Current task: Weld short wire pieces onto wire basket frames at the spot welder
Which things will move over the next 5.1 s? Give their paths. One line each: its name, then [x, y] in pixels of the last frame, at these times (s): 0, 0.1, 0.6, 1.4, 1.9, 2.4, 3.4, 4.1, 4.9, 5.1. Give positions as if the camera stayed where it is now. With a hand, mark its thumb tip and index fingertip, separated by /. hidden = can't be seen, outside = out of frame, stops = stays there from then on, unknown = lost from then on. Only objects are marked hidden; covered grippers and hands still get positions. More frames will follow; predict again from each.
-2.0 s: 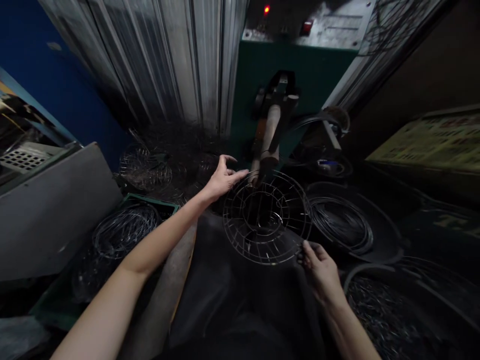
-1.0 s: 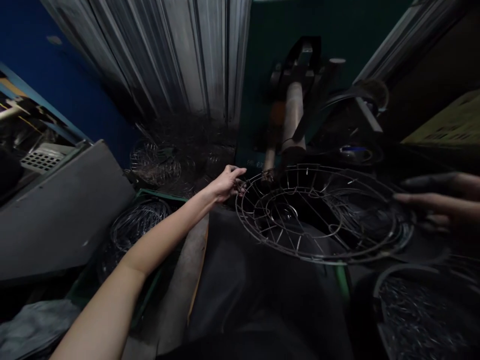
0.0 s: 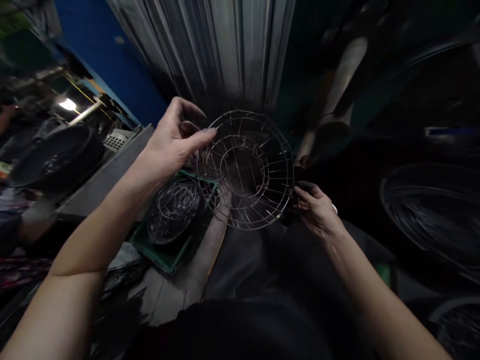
round spoked wire basket frame: [246, 170] [246, 169] [228, 177] [245, 188] [271, 167] [300, 145] [294, 154] [297, 147] [283, 158] [282, 159]
round wire grill with parallel bars: [246, 170] [246, 169] [228, 177] [245, 188] [269, 169] [297, 149] [290, 157] [293, 150] [278, 162] [278, 163]
left hand: [214, 131]/[200, 118] [220, 130]/[206, 118] [211, 137]/[199, 128] [201, 157]/[188, 158] [251, 102]/[225, 114] [287, 49]/[263, 66] [282, 95]/[256, 95] [293, 107]/[262, 108] [239, 151]/[224, 152] [239, 148]/[223, 151]
right hand: [295, 186]/[299, 183] [295, 189]/[298, 186] [244, 212]/[249, 206] [282, 204]/[280, 206] [299, 192]/[294, 197] [335, 171]/[327, 178] [320, 174]/[313, 182] [323, 159]/[317, 167] [324, 161]/[321, 168] [325, 160]/[321, 168]

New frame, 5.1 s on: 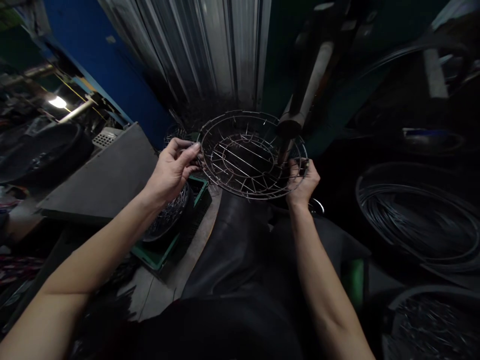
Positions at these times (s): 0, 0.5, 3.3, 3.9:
round spoked wire basket frame: [251, 156] [250, 154] [202, 222] [212, 221]
round wire grill with parallel bars: [247, 160] [247, 158] [202, 224] [212, 223]
left hand: [202, 145]/[192, 148] [200, 145]/[191, 148] [164, 223]/[162, 221] [173, 225]/[171, 223]

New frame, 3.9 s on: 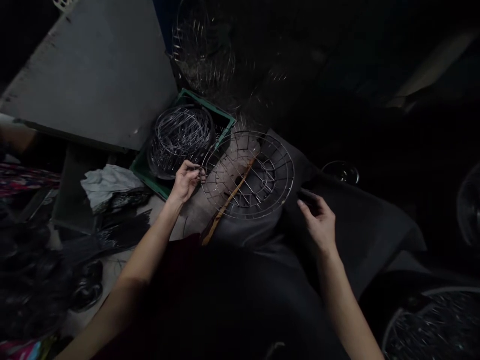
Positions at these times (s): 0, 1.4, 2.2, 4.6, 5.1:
round spoked wire basket frame: [248, 175] [257, 182] [271, 201] hidden hidden
round wire grill with parallel bars: [248, 177] [253, 184] [274, 190] [239, 169] hidden
left hand: [199, 173]/[194, 169] [218, 171]/[215, 159] [249, 210]/[255, 215] [225, 128]/[206, 110] outside
right hand: [298, 201]/[301, 193] [297, 192]/[296, 183] [274, 205]/[271, 204] unknown

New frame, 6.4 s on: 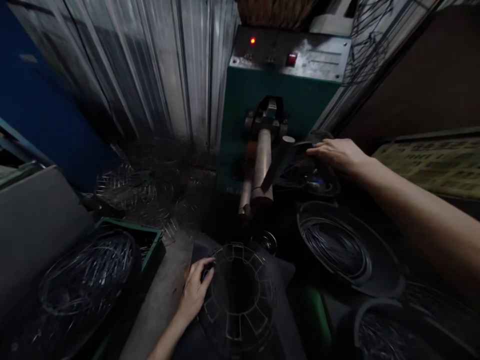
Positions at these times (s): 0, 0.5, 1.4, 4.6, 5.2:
round spoked wire basket frame: [239, 295] [236, 316] [237, 296] [245, 305] [245, 305]
large plain wire ring: hidden [270, 335] [237, 295] [245, 306] [245, 306]
round wire grill with parallel bars: hidden hidden hidden [187, 327] [250, 297]
left hand: [210, 270]/[213, 262] [194, 274]/[210, 261] [196, 277]/[202, 266] [145, 287]/[154, 279] [216, 267]/[220, 258]

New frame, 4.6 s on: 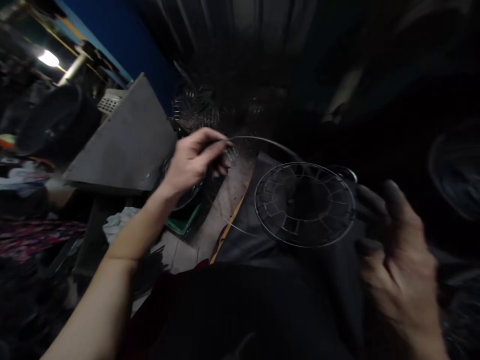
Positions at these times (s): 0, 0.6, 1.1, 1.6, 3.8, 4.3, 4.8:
round spoked wire basket frame: [305, 204] [305, 204] [305, 202] [307, 200] hidden hidden [308, 213]
large plain wire ring: [305, 204] [305, 204] [305, 201] [307, 199] hidden hidden [308, 213]
round wire grill with parallel bars: [259, 185] [316, 198] [308, 198] [308, 197] hidden hidden [307, 209]
left hand: [225, 147]/[230, 148] [282, 168]/[287, 163] [280, 171]/[288, 166] [278, 173]/[278, 162] [290, 202]/[280, 178] [291, 204]/[282, 181] [275, 192]/[270, 179]

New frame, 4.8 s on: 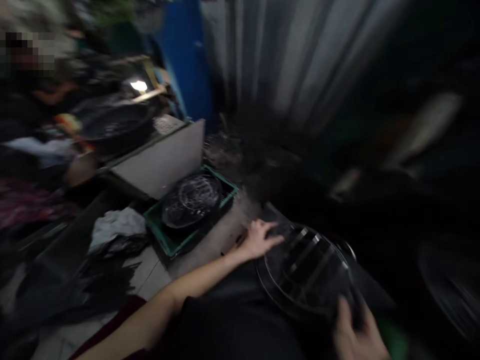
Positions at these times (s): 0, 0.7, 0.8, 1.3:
left hand: [281, 240]/[278, 227] [279, 229]/[282, 217] [280, 227]/[285, 218] [284, 230]/[289, 226]

